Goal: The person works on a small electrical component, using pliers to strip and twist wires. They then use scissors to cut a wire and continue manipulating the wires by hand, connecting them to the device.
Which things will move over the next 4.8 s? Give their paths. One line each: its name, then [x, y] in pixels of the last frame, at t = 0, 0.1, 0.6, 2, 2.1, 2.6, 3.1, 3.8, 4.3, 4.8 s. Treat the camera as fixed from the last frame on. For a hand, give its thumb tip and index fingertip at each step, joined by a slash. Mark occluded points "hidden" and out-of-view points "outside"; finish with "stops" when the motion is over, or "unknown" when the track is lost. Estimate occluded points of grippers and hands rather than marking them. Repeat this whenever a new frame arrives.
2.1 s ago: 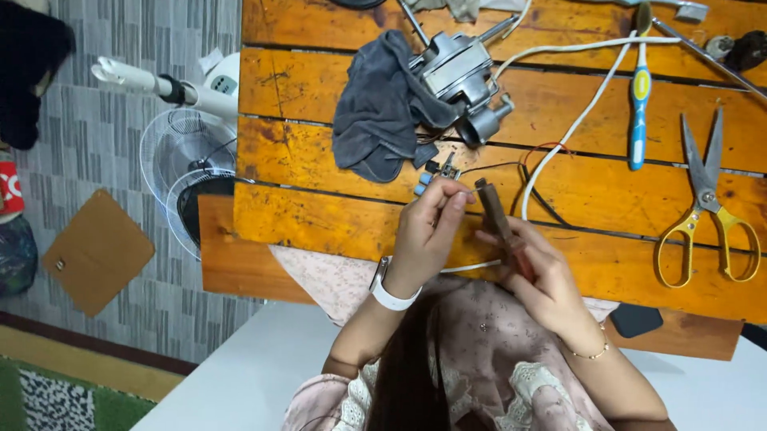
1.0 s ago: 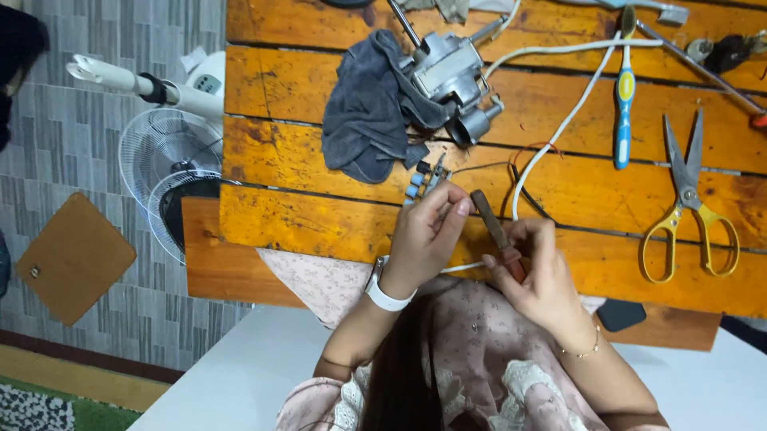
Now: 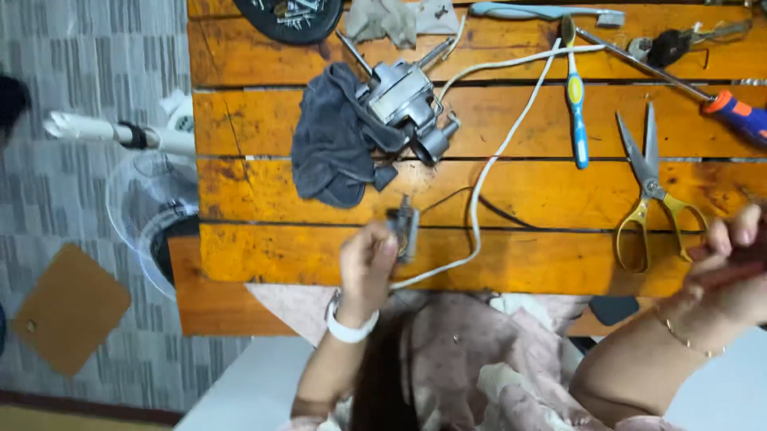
red-handled pliers: [737, 257] [708, 242] [580, 190] [550, 191] [552, 193] [554, 186] stops
switch block with blue buttons: [404, 231] [390, 198] [415, 195] [399, 201] stops
white power cord: [478, 192] [484, 182] [505, 175] [489, 185] stops
thin black wire: [458, 192] [453, 186] [473, 172] [463, 178] stops
left hand: [395, 234]/[392, 250] [404, 218]/[408, 232] [412, 199]/[421, 174] [254, 244]/[260, 253] [278, 255]/[254, 245] [179, 286]/[192, 288] [257, 220]/[290, 163] [236, 368]/[299, 366] [228, 286]/[273, 303] [232, 296]/[282, 304]
right hand: outside/[764, 210] [731, 218]/[732, 196] [565, 203]/[547, 179] [563, 201]/[570, 172] [564, 202]/[572, 174] outside [716, 205]/[708, 149] [696, 286]/[652, 277] [746, 213]/[685, 205] unknown

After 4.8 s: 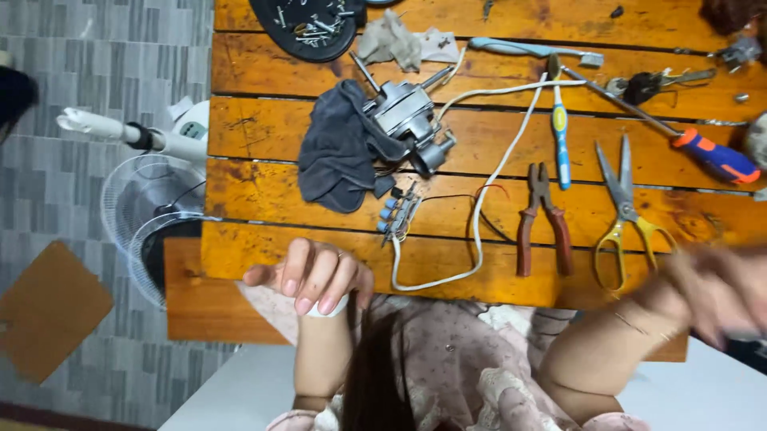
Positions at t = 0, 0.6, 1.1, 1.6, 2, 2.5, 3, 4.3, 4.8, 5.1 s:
switch block with blue buttons: [399, 212] [409, 197] stops
thin black wire: [458, 195] [460, 190] [438, 190] [433, 196] [434, 198] [435, 194] [434, 194] [435, 197] stops
left hand: [255, 277]/[300, 288] [420, 204]/[431, 200] [410, 203]/[419, 194] [418, 204]/[428, 189] [429, 201]/[428, 195] [421, 203]/[424, 205] [411, 209]/[425, 199] [432, 220]/[431, 216] stops

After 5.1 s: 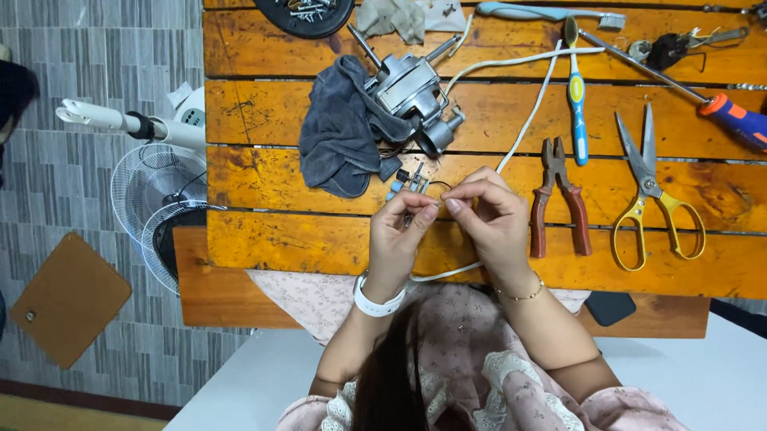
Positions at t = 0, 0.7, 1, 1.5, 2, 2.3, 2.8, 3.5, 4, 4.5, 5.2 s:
right hand: [444, 200]/[444, 195] [446, 199]/[445, 194] [449, 199]/[450, 197] [450, 201]/[450, 198] [450, 200]/[452, 200] [448, 201]/[451, 202] [452, 205]/[457, 210] [453, 203]/[458, 205] [450, 206]/[453, 205] [449, 206]/[452, 207] [453, 208]/[458, 209]

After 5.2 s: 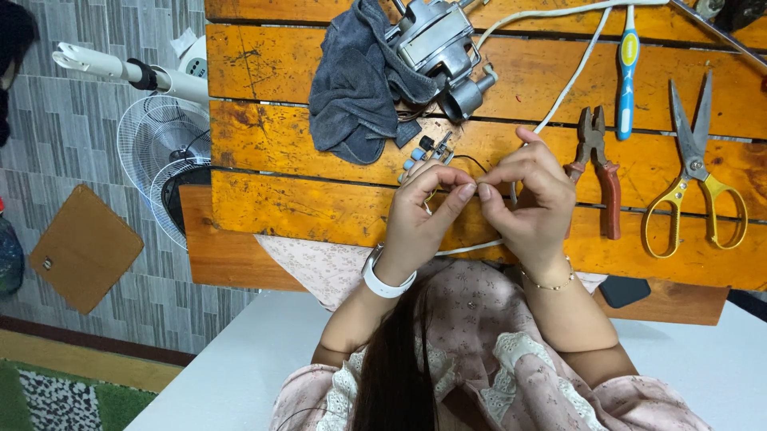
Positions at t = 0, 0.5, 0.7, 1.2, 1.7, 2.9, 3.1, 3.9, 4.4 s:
switch block with blue buttons: [428, 159] [428, 162] [428, 161] [429, 162] [430, 164] [435, 172] [436, 174] [438, 171] [443, 162]
thin black wire: [472, 158] [473, 159] [472, 157] [474, 157] [474, 157] [475, 162] [475, 164] [485, 163] [490, 163]
left hand: [472, 184]/[472, 183] [468, 184]/[473, 185] [465, 183]/[469, 183] [468, 183]/[472, 184] [467, 184]/[471, 183] [484, 209]/[488, 218] [484, 208]/[488, 219] [482, 208]/[482, 219] [488, 210]/[482, 203]
right hand: [477, 180]/[482, 180] [477, 180]/[479, 179] [477, 179]/[477, 176] [477, 180]/[478, 176] [480, 182]/[482, 175] [493, 207]/[492, 204] [491, 205]/[493, 202] [488, 207]/[492, 205] [492, 203]/[504, 204]

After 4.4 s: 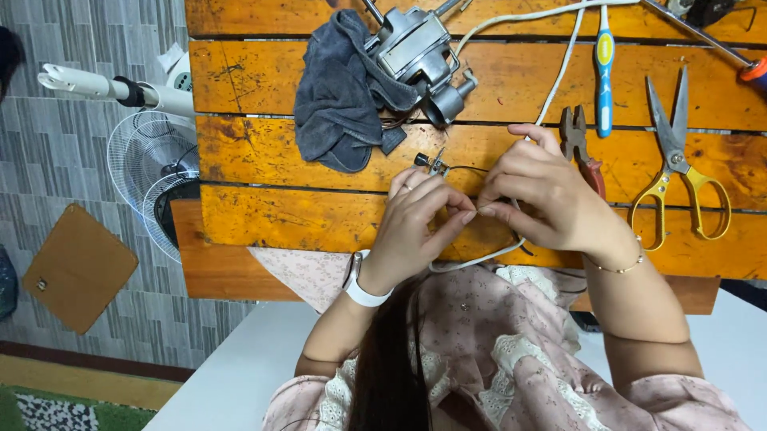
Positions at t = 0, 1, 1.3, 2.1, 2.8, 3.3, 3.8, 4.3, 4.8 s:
switch block with blue buttons: [428, 170] [427, 173] [427, 173] [452, 180] [497, 144] [491, 130] [461, 144] [534, 75] [513, 18]
white power cord: [541, 119] [541, 119] [541, 119] [541, 119] [541, 119] [541, 119] [541, 119] [649, 128] [575, 152]
thin black wire: [473, 169] [480, 171] [478, 173] [503, 170] [526, 117] [564, 89] [673, 101] outside [602, 72]
left hand: [474, 215]/[469, 209] [468, 210]/[462, 207] [469, 217]/[465, 212] [470, 225]/[461, 227] [505, 126]/[486, 126] [503, 116]/[486, 119] [437, 139]/[429, 137] [413, 68]/[407, 71] [449, 4]/[444, 15]
right hand: [477, 208]/[490, 209] [496, 193]/[499, 191] [474, 213]/[475, 207] [506, 228]/[493, 223] [540, 110]/[538, 105] [626, 71]/[616, 76] [713, 94]/[705, 91] outside [620, 70]/[604, 56]

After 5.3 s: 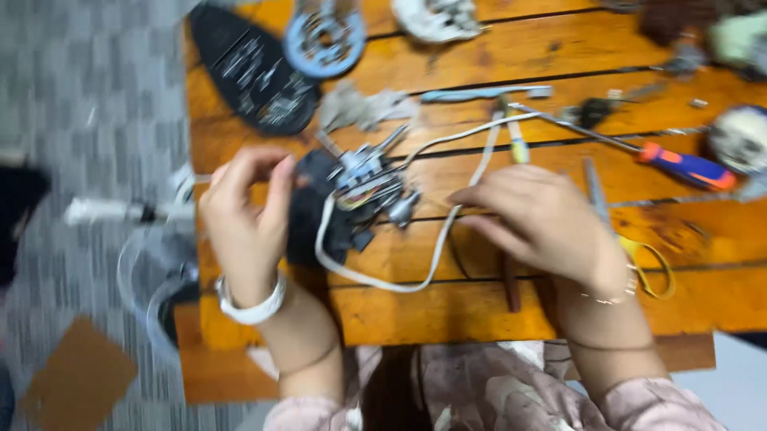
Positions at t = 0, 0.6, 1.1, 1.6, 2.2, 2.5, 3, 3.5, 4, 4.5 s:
switch block with blue buttons: [363, 180] [376, 176] [420, 176] [430, 175] [427, 180] [422, 174] [397, 175] [396, 171] [405, 175] [409, 177]
white power cord: [442, 237] [438, 253] [465, 252] [467, 243] stops
thin black wire: [437, 201] hidden hidden hidden hidden hidden [450, 196] [459, 210] [461, 205] [463, 204]
left hand: [288, 158]/[289, 163] [365, 186]/[366, 184] [411, 196]/[413, 197] [430, 212]/[428, 212] [439, 209]/[438, 211] [445, 208]/[440, 210] [449, 209]/[443, 208] [451, 211]/[450, 210] stops
right hand: [462, 221]/[458, 205] [417, 218]/[409, 185] [456, 205]/[446, 171] [463, 210]/[455, 197] [466, 200]/[463, 200] [474, 199]/[465, 198] [499, 177]/[492, 185] [472, 208]/[474, 194] [470, 200]/[470, 199] [472, 200]/[477, 198]

